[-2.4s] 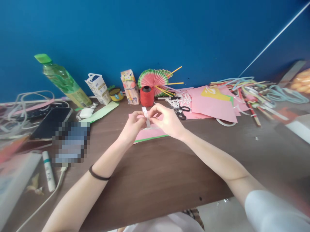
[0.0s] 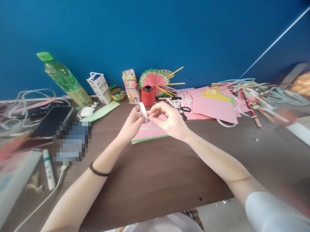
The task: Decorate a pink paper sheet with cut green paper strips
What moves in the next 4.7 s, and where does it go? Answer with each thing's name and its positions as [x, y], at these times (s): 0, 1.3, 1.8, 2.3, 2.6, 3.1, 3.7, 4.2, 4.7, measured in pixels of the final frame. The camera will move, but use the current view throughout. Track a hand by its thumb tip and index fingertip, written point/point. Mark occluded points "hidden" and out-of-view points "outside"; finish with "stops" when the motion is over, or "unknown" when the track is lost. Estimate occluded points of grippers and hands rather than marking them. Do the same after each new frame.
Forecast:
roll of white double-sided tape: [144, 113] [122, 116] stops
left hand: [148, 117]/[145, 104] [136, 120]/[139, 118] [145, 130]/[146, 129] [146, 130]/[148, 130] [151, 129]/[150, 132] [151, 123]/[152, 125] [156, 120]/[156, 121] stops
right hand: [152, 119]/[152, 115] [156, 110]/[156, 107] [158, 124]/[156, 123] [159, 128]/[160, 127] [158, 126]/[160, 125] [158, 114]/[157, 106] [153, 117]/[155, 105] stops

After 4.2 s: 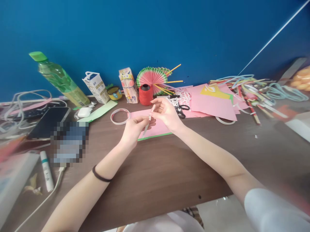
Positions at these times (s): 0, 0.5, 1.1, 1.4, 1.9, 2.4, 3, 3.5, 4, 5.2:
left hand: [153, 118]/[154, 120] [153, 118]/[154, 119] [154, 118]/[154, 118] [152, 117]/[153, 117] [152, 119]/[152, 118] [152, 118]/[153, 118] [154, 120]/[153, 113] [155, 121]/[153, 113] [154, 119]/[156, 120] [155, 119]/[157, 117]
right hand: [149, 114]/[153, 103] [149, 115]/[153, 105] [149, 114]/[153, 104] [148, 116]/[151, 104] [149, 117]/[150, 104] [151, 112]/[151, 103] [154, 109]/[154, 103] [155, 109]/[154, 104] [151, 114]/[148, 112] [151, 115]/[148, 108]

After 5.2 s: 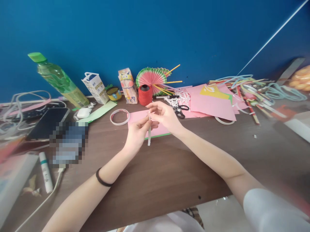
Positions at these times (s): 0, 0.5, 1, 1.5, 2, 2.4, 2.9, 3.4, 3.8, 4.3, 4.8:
roll of white double-sided tape: [120, 117] [120, 117] [120, 117] [120, 117] [120, 117] [122, 114] [132, 110] [141, 117] stops
thin pale green paper strip: [149, 132] [151, 132] [148, 132] [148, 130] [145, 136] [143, 138] stops
left hand: [155, 120]/[157, 118] [155, 120]/[155, 115] [155, 121]/[155, 115] [153, 122]/[156, 125] [156, 121]/[157, 129] [129, 119]/[127, 116] [132, 115]/[133, 115] [142, 119]/[143, 119] [140, 119]/[144, 120] [138, 118]/[142, 122] [139, 116]/[141, 119]
right hand: [150, 115]/[148, 109] [151, 113]/[150, 108] [150, 113]/[152, 107] [151, 114]/[154, 103] [150, 115]/[152, 109] [148, 118]/[148, 116] [161, 115]/[150, 107] [150, 114]/[145, 109] [150, 113]/[151, 113] [150, 113]/[152, 114] [150, 115]/[151, 117]

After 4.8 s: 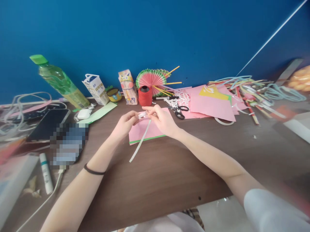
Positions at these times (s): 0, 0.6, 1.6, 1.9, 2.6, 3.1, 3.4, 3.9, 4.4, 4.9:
roll of white double-sided tape: [140, 116] [127, 109] [118, 118] stops
thin pale green paper strip: [142, 140] [142, 140] [134, 140] [132, 138] [135, 139] stops
left hand: [139, 117]/[141, 120] [126, 112]/[130, 109] [150, 127]/[149, 128] [145, 126]/[147, 127] [148, 127]/[152, 126] stops
right hand: [150, 116]/[151, 118] [154, 114]/[152, 104] [147, 122]/[147, 102] [151, 114]/[152, 115] [150, 118]/[153, 119] [151, 117]/[153, 118] stops

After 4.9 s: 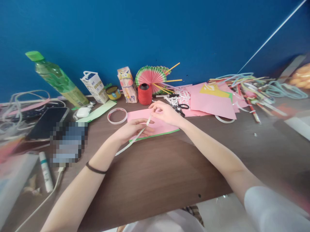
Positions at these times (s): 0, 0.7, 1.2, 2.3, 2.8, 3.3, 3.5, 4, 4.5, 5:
left hand: [150, 126]/[154, 124] [150, 127]/[154, 123] [151, 125]/[155, 125] [145, 121]/[148, 118] [150, 122]/[150, 126] [147, 120]/[148, 122] [151, 121]/[151, 122] stops
right hand: [151, 114]/[154, 115] [151, 115]/[153, 116] [150, 117]/[153, 118] [151, 111]/[145, 105] [150, 110]/[154, 113] [148, 116]/[146, 119] [149, 116]/[146, 119] [150, 117]/[149, 122] stops

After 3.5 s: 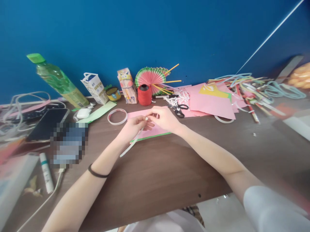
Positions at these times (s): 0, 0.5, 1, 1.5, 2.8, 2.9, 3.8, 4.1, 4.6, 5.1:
thin pale green paper strip: [135, 140] [132, 142] [133, 142] [133, 142] [136, 138] [136, 138] [140, 140] [141, 141] [142, 142] [131, 143]
left hand: [151, 121]/[151, 123] [150, 123]/[153, 124] [151, 122]/[153, 123] [150, 122]/[153, 124] [148, 125]/[150, 113] [148, 125]/[150, 113] [150, 126]/[150, 113] [150, 126]/[150, 114] [151, 126]/[151, 114] [146, 119]/[147, 120]
right hand: [149, 117]/[146, 119] [149, 118]/[149, 122] [150, 117]/[149, 121] [150, 118]/[148, 122] [171, 99]/[167, 99] [160, 104]/[157, 106] [152, 114]/[153, 112] [152, 115]/[153, 113] [152, 114]/[153, 114] [148, 119]/[148, 119]

